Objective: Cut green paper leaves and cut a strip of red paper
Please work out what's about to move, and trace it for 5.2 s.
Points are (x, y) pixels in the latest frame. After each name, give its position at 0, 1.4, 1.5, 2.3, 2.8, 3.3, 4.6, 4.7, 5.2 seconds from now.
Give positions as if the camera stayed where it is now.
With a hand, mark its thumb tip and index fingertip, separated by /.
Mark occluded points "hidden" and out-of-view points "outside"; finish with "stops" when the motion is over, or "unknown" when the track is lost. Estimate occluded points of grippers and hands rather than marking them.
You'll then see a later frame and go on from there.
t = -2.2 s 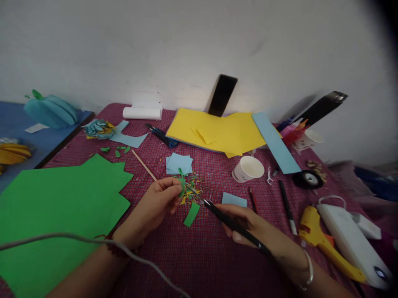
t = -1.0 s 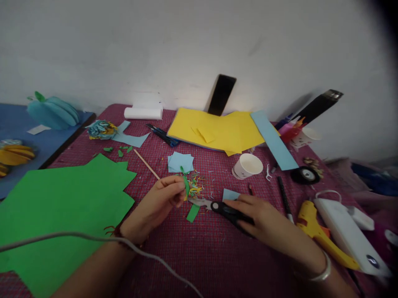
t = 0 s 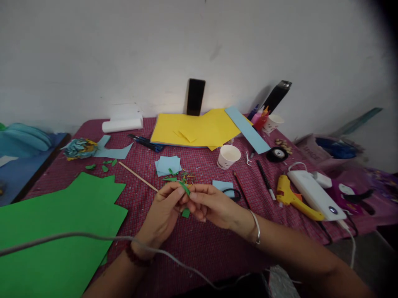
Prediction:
black-handled scissors: (228, 195) (228, 195) (228, 195) (207, 202) (225, 201) (236, 210) stops
green paper leaf: (185, 189) (192, 192) (192, 192) (146, 161) (127, 145) (164, 162) (172, 166) stops
left hand: (186, 188)/(183, 194) (176, 177)/(188, 192) (184, 182)/(189, 191) (147, 167)/(145, 169) (135, 153)/(130, 160) (165, 163)/(161, 166) (167, 178)/(173, 173) (167, 179)/(172, 174) (170, 181)/(173, 172)
right hand: (189, 195)/(186, 201) (194, 188)/(199, 193) (194, 190)/(199, 194) (207, 205)/(201, 203) (218, 199)/(213, 199) (177, 172)/(170, 174) (178, 168)/(170, 168) (179, 168)/(171, 166) (265, 166)/(266, 168)

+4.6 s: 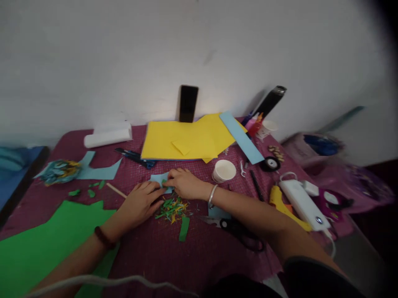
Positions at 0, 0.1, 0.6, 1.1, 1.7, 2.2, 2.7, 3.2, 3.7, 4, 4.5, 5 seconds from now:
red pencil: (229, 189) (229, 189) (229, 189) (229, 189) (261, 205) (193, 181) (186, 179) (185, 179) (188, 177) (186, 181) stops
right hand: (172, 187)/(163, 187) (173, 188)/(164, 186) (258, 180)/(259, 181) (255, 184)/(255, 183) (253, 186)/(256, 186) (184, 180)/(183, 183) (176, 180)/(174, 182) (176, 180)/(174, 184) stops

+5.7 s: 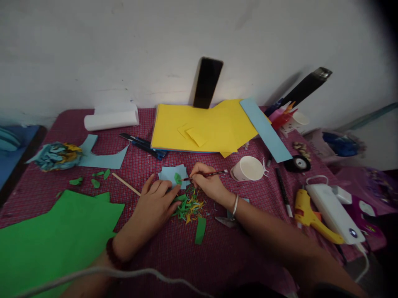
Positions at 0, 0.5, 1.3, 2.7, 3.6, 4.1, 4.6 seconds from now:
red pencil: (206, 175) (212, 170) (211, 170) (208, 170) (198, 177) (201, 178) (201, 178)
left hand: (176, 200)/(180, 188) (177, 197)/(180, 188) (170, 181)/(178, 177) (164, 189)/(177, 186) (169, 199)/(177, 191) stops
right hand: (194, 176)/(193, 179) (198, 170)/(197, 172) (197, 170)/(197, 170) (196, 171)/(195, 172) (188, 178)/(186, 183) stops

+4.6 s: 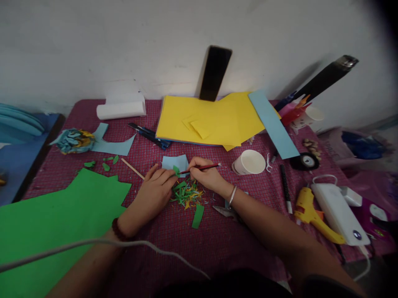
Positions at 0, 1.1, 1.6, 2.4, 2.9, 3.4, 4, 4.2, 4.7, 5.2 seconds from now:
left hand: (170, 185)/(179, 180) (172, 186)/(179, 181) (170, 186)/(178, 181) (170, 182)/(179, 176) (170, 171)/(174, 171) unknown
right hand: (191, 170)/(189, 173) (193, 169)/(191, 172) (191, 169)/(189, 174) (198, 161)/(195, 163) (198, 167)/(196, 168) (194, 168)/(192, 170) (188, 170)/(184, 172) (189, 170)/(186, 173) (194, 171)/(191, 175) (191, 169)/(188, 172)

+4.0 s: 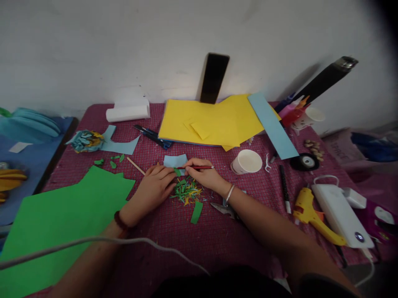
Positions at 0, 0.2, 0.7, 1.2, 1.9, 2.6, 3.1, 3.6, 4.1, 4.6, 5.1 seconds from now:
green paper leaf: (177, 172) (177, 172) (177, 172) (177, 172) (177, 172) (177, 172) (177, 172) (177, 172) (176, 172) (177, 176) (160, 175)
red pencil: (197, 167) (197, 167) (201, 167) (200, 166) (202, 166) (196, 169) (198, 168) (200, 168) (208, 159) (221, 170) (288, 224)
left hand: (175, 183)/(178, 178) (176, 183)/(178, 177) (176, 184)/(178, 176) (175, 184)/(178, 176) (175, 184)/(178, 177) (174, 184)/(177, 178) (174, 184)/(176, 178) (175, 184)/(177, 177) (171, 174)/(177, 173) (171, 172)/(173, 172) (156, 174)/(154, 173)
right hand: (187, 168)/(183, 170) (188, 168)/(185, 171) (193, 169)/(190, 172) (190, 167)/(187, 170) (192, 168)/(189, 171) (187, 169)/(183, 172) (188, 170)/(185, 173) (191, 170)/(188, 173) (198, 158)/(195, 158) (204, 170)/(198, 173) (274, 216)/(264, 209)

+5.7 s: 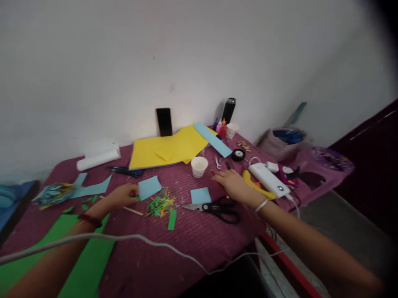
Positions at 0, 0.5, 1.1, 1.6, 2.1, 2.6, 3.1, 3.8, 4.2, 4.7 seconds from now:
green paper leaf: (137, 199) (146, 196) (160, 231) (151, 228) (85, 192) (146, 199) (171, 211) (170, 215) (174, 214) (171, 211)
red pencil: (228, 166) (217, 183) stops
left hand: (138, 199)/(136, 196) (147, 200)/(145, 199) (169, 246)/(164, 214) (146, 229)/(140, 237) (85, 194)/(88, 192) (141, 199)/(144, 180) (169, 219)/(171, 200) (168, 222)/(167, 209) (170, 219)/(172, 217) (168, 216)/(169, 214)
right hand: (223, 181)/(213, 182) (199, 194)/(193, 194) (164, 223)/(169, 226) (167, 222)/(165, 224) (178, 211)/(170, 214) (172, 207)/(168, 202) (174, 210)/(178, 214) (172, 213)/(176, 217) (174, 208)/(174, 212) (173, 214)/(176, 216)

